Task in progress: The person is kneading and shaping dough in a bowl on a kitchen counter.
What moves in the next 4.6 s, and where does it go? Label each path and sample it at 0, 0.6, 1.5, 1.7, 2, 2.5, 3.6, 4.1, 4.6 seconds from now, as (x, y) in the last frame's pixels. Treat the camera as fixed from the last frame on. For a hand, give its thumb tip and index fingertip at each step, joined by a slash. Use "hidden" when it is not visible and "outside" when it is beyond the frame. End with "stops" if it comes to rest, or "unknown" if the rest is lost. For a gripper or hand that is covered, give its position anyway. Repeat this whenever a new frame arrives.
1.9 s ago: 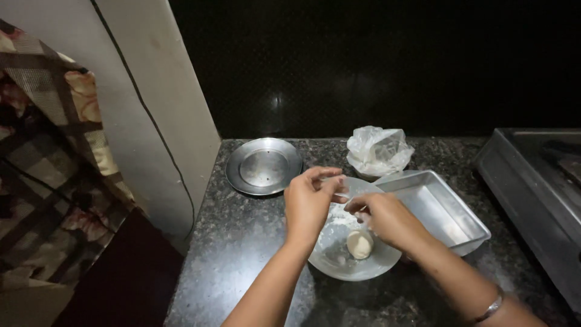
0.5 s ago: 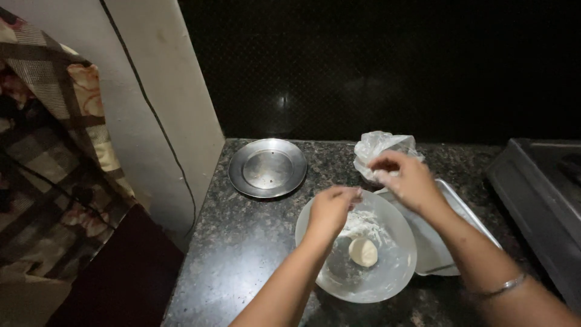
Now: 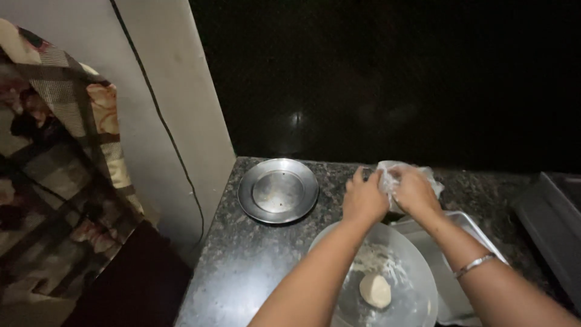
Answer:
translucent plastic mixing bowl: (374, 280) (374, 280) (374, 280) (374, 280) (374, 280) (374, 280) (374, 280) (374, 280) (364, 292)
white plastic flour bag: (405, 184) (398, 190) (401, 194) (400, 196) (401, 196) (402, 197) stops
left hand: (383, 192)/(379, 169) (374, 189)/(370, 186) (380, 191)/(371, 186) (387, 197)/(366, 181) (381, 194)/(375, 188) (380, 192)/(373, 189) (382, 195)/(376, 184) (359, 214)/(359, 207) (351, 256)/(347, 250)
right hand: (394, 188)/(392, 169) (399, 190)/(398, 186) (400, 207)/(398, 197) (391, 204)/(393, 199) (380, 208)/(384, 208) (384, 205)/(389, 207) (401, 197)/(391, 187) (414, 196)/(408, 195) (375, 263)/(371, 254)

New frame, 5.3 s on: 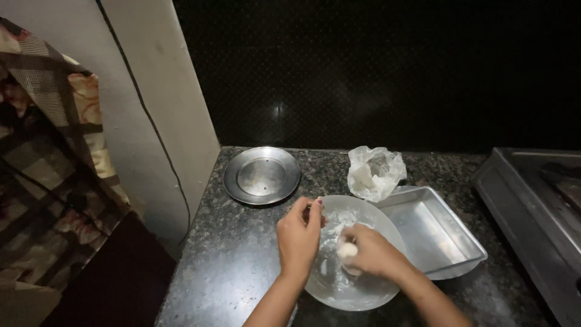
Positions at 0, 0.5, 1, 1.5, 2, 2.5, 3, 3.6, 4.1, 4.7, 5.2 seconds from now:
pale dough ball: (349, 254) (344, 232) (342, 249) (345, 248) (345, 251) (341, 239) (345, 246) (385, 214) (379, 205) (374, 204) (330, 218)
pale dough piece: hidden hidden hidden hidden hidden hidden hidden (331, 219) (336, 239) (343, 265) (343, 265)
left hand: (317, 200)/(317, 209) (336, 206)/(337, 220) (351, 219)/(360, 241) (348, 211)/(363, 250) (352, 214)/(360, 250) (316, 189)/(353, 241) (355, 220)/(365, 240) (357, 210)/(350, 223) (360, 248)/(330, 237) (354, 232)/(338, 226) (323, 195)/(345, 209)
right hand: (346, 260)/(342, 241) (351, 242)/(338, 218) (350, 253)/(341, 234) (356, 244)/(346, 228) (356, 245)/(345, 232) (363, 246)/(343, 218) (355, 246)/(345, 227) (394, 210)/(381, 209) (397, 193)/(379, 198) (395, 194)/(377, 196) (359, 211)/(360, 195)

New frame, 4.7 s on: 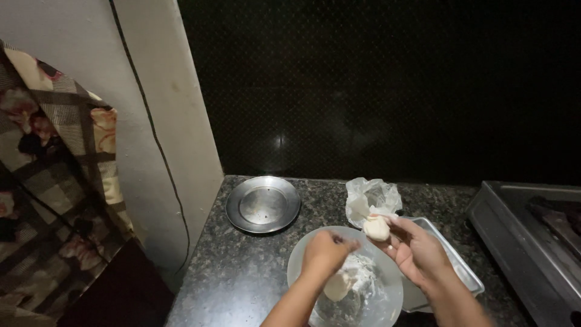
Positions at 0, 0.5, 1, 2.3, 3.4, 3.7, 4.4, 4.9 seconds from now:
pale dough ball: (376, 228) (333, 241) (341, 251) (349, 240) (342, 245) (341, 234) stops
left hand: (357, 255)/(341, 250) (327, 218)/(348, 233) (325, 219)/(355, 230) (328, 205)/(359, 213) (320, 200)/(355, 210) (331, 196)/(356, 205) (328, 199)/(353, 206) (332, 193)/(353, 203)
right hand: (395, 219)/(378, 221) (361, 235)/(362, 219) (345, 249)/(339, 236) (354, 232)/(344, 227) (341, 249)/(335, 224) (349, 239)/(343, 222) (345, 243)/(340, 219) (343, 241)/(339, 217)

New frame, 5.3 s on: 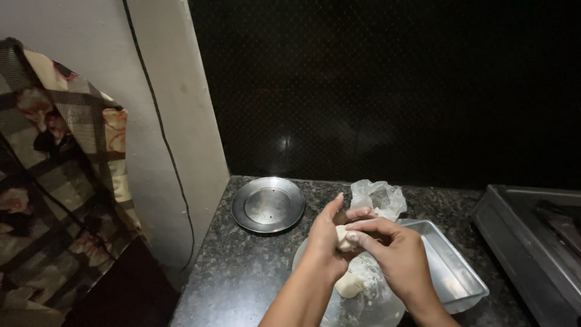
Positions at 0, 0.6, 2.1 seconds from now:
right hand: (355, 236)/(348, 228) (353, 235)/(352, 223) (361, 230)/(354, 216)

